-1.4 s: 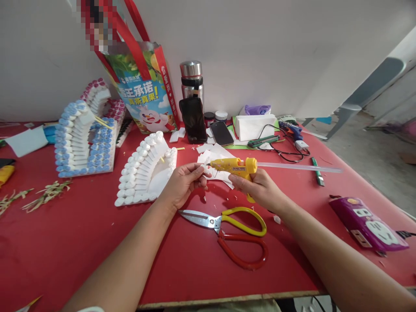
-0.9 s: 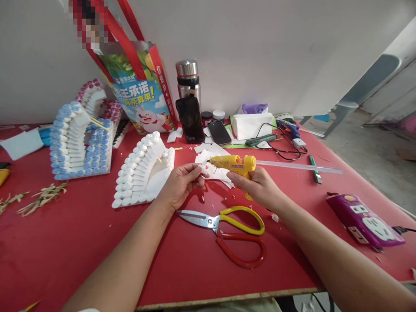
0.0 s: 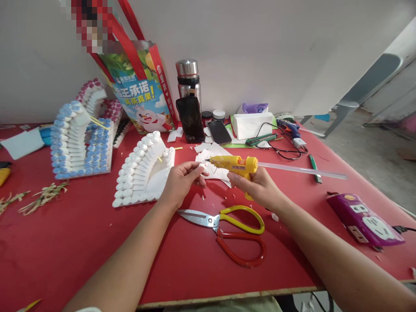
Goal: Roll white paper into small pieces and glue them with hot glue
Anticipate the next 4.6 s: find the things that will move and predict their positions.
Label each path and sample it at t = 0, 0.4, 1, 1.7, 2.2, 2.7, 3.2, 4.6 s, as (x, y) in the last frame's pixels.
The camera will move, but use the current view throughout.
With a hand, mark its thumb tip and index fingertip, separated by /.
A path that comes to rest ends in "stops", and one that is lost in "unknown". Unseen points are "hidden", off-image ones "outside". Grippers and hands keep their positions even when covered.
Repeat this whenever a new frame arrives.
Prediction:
yellow hot glue gun: (239, 166) (236, 167) (236, 168) (240, 164) (236, 168) (239, 165) (237, 167) (279, 164)
right hand: (231, 176)/(234, 184) (228, 176)/(225, 178) (226, 177)/(223, 178) (230, 173)/(225, 171) (227, 176)/(221, 173) (229, 174)/(226, 175) (228, 175)/(222, 171) (275, 202)/(267, 191)

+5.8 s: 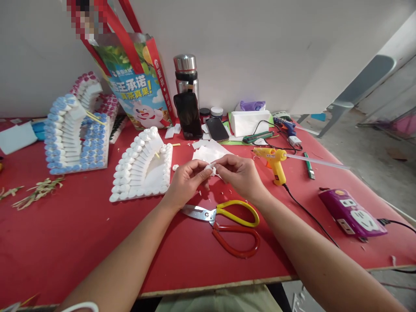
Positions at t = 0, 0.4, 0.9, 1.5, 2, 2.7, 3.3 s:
left hand: (213, 170)/(212, 172) (213, 169)/(211, 173) (213, 170)/(209, 174) (213, 172)/(206, 176) (215, 172)/(205, 178) (213, 176)/(203, 180) (212, 171)/(214, 167)
right hand: (215, 168)/(213, 169) (215, 169)/(213, 172) (216, 171)/(210, 172) (219, 180)/(209, 176) (217, 183)/(206, 176) (216, 183)/(206, 176) (217, 161)/(219, 173)

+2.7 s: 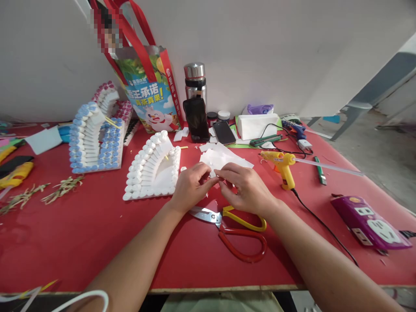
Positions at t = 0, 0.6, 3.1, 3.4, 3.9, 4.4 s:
yellow hot glue gun: (282, 163) (282, 163) (282, 160) (256, 155) (241, 169) (240, 169)
small white paper roll: (213, 174) (217, 170) (212, 167) (206, 162) (208, 165) (209, 165)
left hand: (220, 178)/(210, 181) (220, 174)/(221, 170) (211, 168)/(214, 165) (206, 164)/(207, 162) (208, 165)/(208, 164) (209, 166)/(209, 164)
right hand: (223, 185)/(214, 178) (224, 164)/(226, 176) (272, 169)/(276, 171) (247, 162)/(245, 170) (234, 177)/(239, 189) (232, 177)/(239, 190)

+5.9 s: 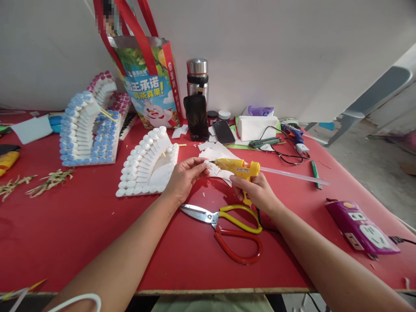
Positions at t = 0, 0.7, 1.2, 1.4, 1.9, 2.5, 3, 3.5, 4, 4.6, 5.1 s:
yellow hot glue gun: (241, 169) (269, 161) (278, 166) (281, 168) (288, 173) stops
small white paper roll: (208, 164) (206, 162) (211, 167) (209, 166) (210, 167) (207, 169) (207, 166) (207, 160) (214, 170) (217, 173) (218, 171)
scissors with red and yellow handles: (224, 224) (224, 224) (224, 224) (224, 224) (224, 224) (224, 224) (222, 226) (231, 211) (241, 196) (241, 196) (262, 184)
left hand: (208, 164)/(208, 162) (206, 163)/(205, 161) (209, 167)/(212, 164) (208, 168)/(211, 165) (208, 169)/(210, 166) (206, 169)/(208, 166) (206, 167)/(206, 162) (204, 163)/(204, 157) (214, 172)/(213, 166) (219, 174)/(216, 172) (214, 174)/(217, 168)
right hand: (231, 177)/(240, 192) (256, 169)/(258, 179) unknown

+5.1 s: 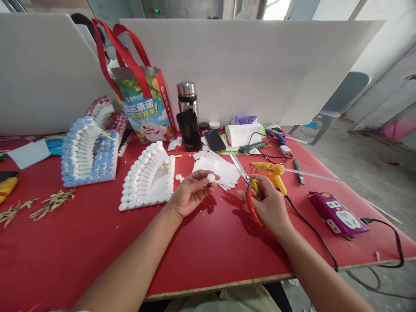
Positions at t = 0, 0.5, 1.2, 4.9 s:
small white paper roll: (211, 178) (172, 157) (182, 187) (181, 185)
scissors with red and yellow handles: (250, 185) (229, 195) (223, 201) (223, 201)
left hand: (208, 180)/(210, 175) (173, 158)/(172, 152) (182, 189)/(189, 187) (154, 254)/(148, 259)
right hand: (240, 193)/(247, 181) (235, 204)/(231, 187) (247, 187)/(244, 187) (240, 177)/(244, 189)

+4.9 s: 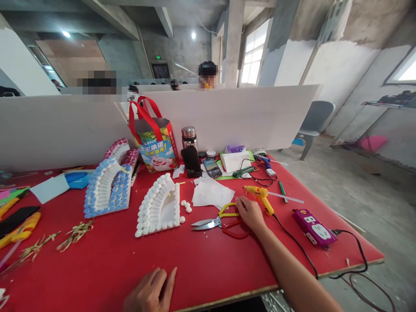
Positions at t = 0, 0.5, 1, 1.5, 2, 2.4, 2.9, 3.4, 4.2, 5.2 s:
left hand: (172, 272)/(166, 278) (172, 271)/(165, 283) (171, 268)/(165, 278) (172, 267)/(166, 279) (172, 262)/(165, 280) (175, 254)/(167, 274) (186, 233)/(178, 248) (187, 224)/(179, 237) (178, 219)/(179, 230) (183, 219)/(180, 226)
right hand: (237, 200)/(241, 209) (245, 200)/(241, 202) (244, 198)/(241, 199) (242, 198)/(240, 201) (244, 198)/(240, 199) (245, 208)/(242, 209) (244, 207)/(242, 209) (244, 207)/(242, 209) (234, 199)/(235, 194) (244, 207)/(240, 208)

